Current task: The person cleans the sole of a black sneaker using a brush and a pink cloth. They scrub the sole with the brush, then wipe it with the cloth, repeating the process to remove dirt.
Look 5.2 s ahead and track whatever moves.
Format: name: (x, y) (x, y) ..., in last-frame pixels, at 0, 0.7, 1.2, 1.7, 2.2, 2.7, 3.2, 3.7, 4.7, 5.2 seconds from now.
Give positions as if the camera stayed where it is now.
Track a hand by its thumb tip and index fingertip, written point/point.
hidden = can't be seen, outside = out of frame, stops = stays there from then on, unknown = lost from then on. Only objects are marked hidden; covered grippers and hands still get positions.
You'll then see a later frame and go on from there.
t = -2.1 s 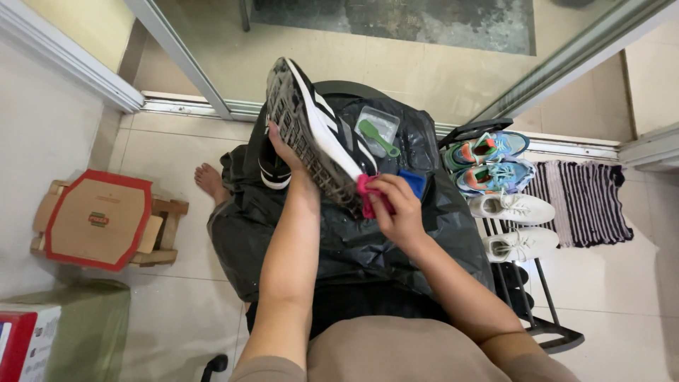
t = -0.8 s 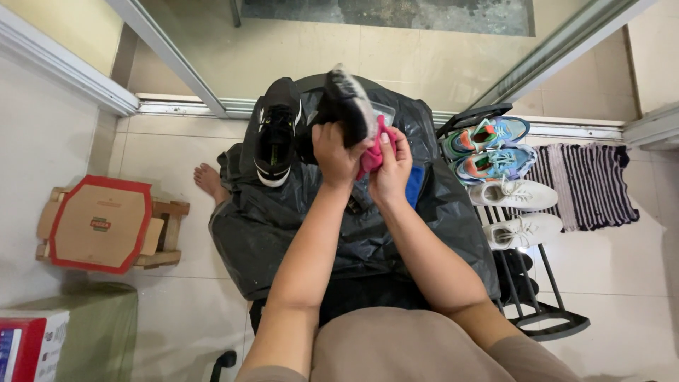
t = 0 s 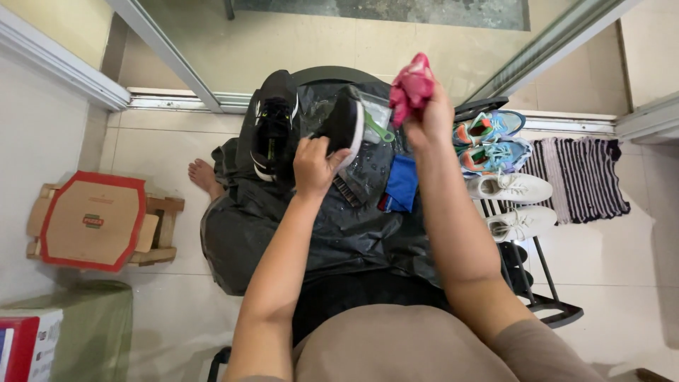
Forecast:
black sneaker with white stripes: (342, 127) (317, 148) (305, 147) (318, 136) (348, 117) (356, 126) (341, 132) (353, 125) (340, 151) (341, 156)
pink cloth: (411, 89) (389, 141) (382, 160) (389, 145) (362, 107) (398, 51) (351, 121) (369, 121) (380, 120) (343, 130)
left hand: (348, 151)/(327, 153) (331, 156)/(300, 135) (273, 129)/(274, 119) (346, 143)/(290, 106) (365, 156)/(337, 100) (366, 168)/(343, 106) (352, 172)/(326, 113) (362, 168)/(345, 106) (350, 188)/(340, 150) (351, 184)/(340, 170)
right hand: (423, 76)/(418, 71) (398, 142)/(392, 118) (384, 151)/(387, 146) (386, 161)/(389, 117) (365, 99)/(360, 77) (413, 20)/(409, 14) (345, 135)/(338, 128) (373, 123)/(365, 114) (391, 93)/(381, 100) (344, 136)/(344, 122)

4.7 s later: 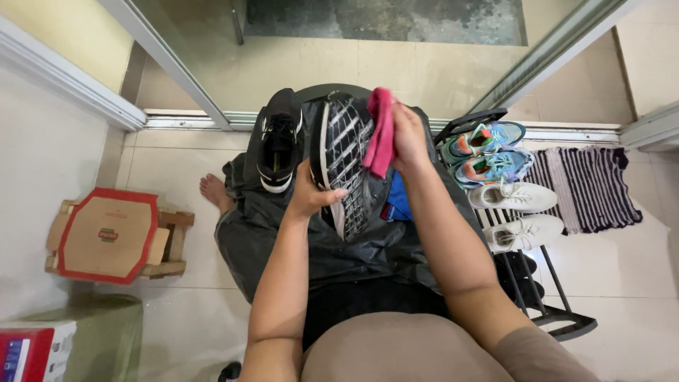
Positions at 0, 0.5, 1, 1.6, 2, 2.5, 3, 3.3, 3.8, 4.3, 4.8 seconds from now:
pink cloth: (379, 132) (342, 140) (352, 147) (366, 137) (354, 150) (374, 145) (363, 151) (365, 143) (366, 150) (369, 139) (352, 165)
left hand: (351, 195)/(341, 160) (353, 193)/(342, 180) (351, 196)/(336, 188) (355, 199)/(342, 187) (356, 196)/(342, 187) (359, 193)/(344, 184) (356, 194)/(343, 184) (356, 192)/(343, 182) (357, 193)/(345, 182) (356, 193)/(348, 180) (354, 185)/(350, 174)
right hand: (388, 106)/(379, 113) (343, 146)/(343, 132) (346, 152)/(349, 140) (361, 144)/(361, 134) (357, 151)/(356, 144) (372, 144)/(371, 137) (363, 152)/(361, 142) (365, 149)/(361, 139) (365, 155)/(361, 145) (367, 143)/(363, 128) (355, 172)/(348, 161)

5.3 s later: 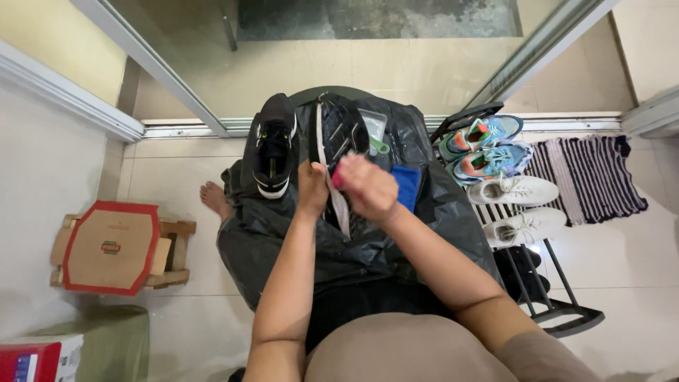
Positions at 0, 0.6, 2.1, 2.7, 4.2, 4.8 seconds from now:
black sneaker with white stripes: (341, 159) (344, 161) (327, 157) (323, 143) (303, 140) (295, 141)
pink cloth: (341, 175) (365, 136) (335, 167) (354, 156) stops
left hand: (312, 163)/(324, 176) (317, 157)/(335, 168) (288, 152)/(315, 141) (284, 134)/(315, 134) (291, 173)/(291, 164) (274, 160)/(276, 157)
right hand: (346, 174)/(341, 166) (360, 136)/(359, 129) (339, 169)/(334, 168) (330, 180)/(325, 180) (355, 122)/(352, 118) (357, 130)/(359, 132)

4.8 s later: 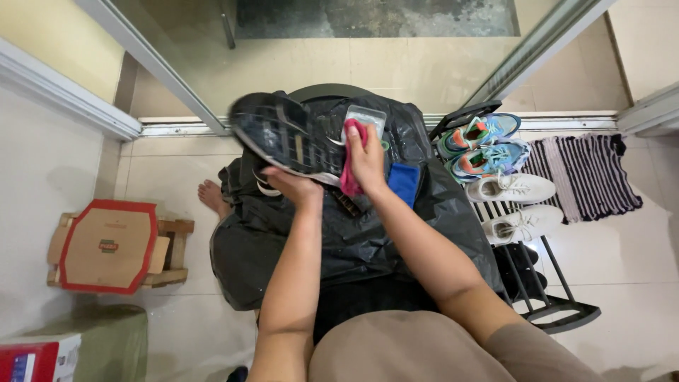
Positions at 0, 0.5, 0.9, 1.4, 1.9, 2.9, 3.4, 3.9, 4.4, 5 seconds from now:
black sneaker with white stripes: (292, 140) (307, 144) (299, 147) (307, 144) (318, 148) (270, 153) (287, 163) (286, 166) (270, 158) (271, 153)
pink cloth: (352, 157) (365, 147) (330, 183) (329, 182) (352, 162) (391, 162) (399, 146) (391, 140) stops
dark block scrub brush: (349, 203) (349, 203) (349, 203) (349, 203) (349, 203) (349, 203) (349, 203) (342, 192) (355, 139) (349, 105)
left hand: (271, 158)/(273, 156) (273, 156)/(303, 150) (264, 151)/(290, 146) (267, 142)/(296, 140) (268, 136)/(298, 134) (195, 159)/(232, 144) (231, 156)/(254, 143) (245, 153)/(262, 140) (235, 156)/(255, 138) (237, 150)/(257, 131)
right hand: (354, 129)/(355, 131) (364, 127)/(365, 127) (321, 187)/(321, 177) (324, 188)/(319, 183) (346, 170)/(342, 167) (407, 138)/(408, 136) (407, 123)/(411, 115) (342, 204)/(348, 181) (347, 145)/(358, 143) (362, 117)/(362, 109)

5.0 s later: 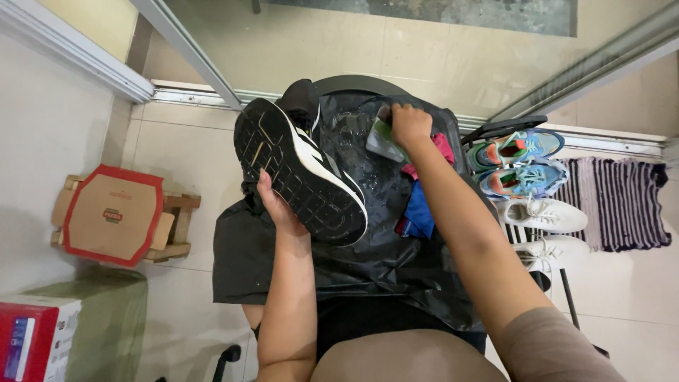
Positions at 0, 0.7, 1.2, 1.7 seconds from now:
black sneaker with white stripes: (300, 172) (306, 165) (321, 167) (321, 149)
dark block scrub brush: (387, 115) (397, 112) (415, 132) (369, 176)
left hand: (264, 168)/(286, 145) (271, 159)/(294, 141) (309, 167)/(283, 154) (334, 152)/(299, 141)
right hand: (396, 124)/(398, 114) (393, 130)/(407, 117) (419, 133)/(417, 119) (359, 184)/(378, 166)

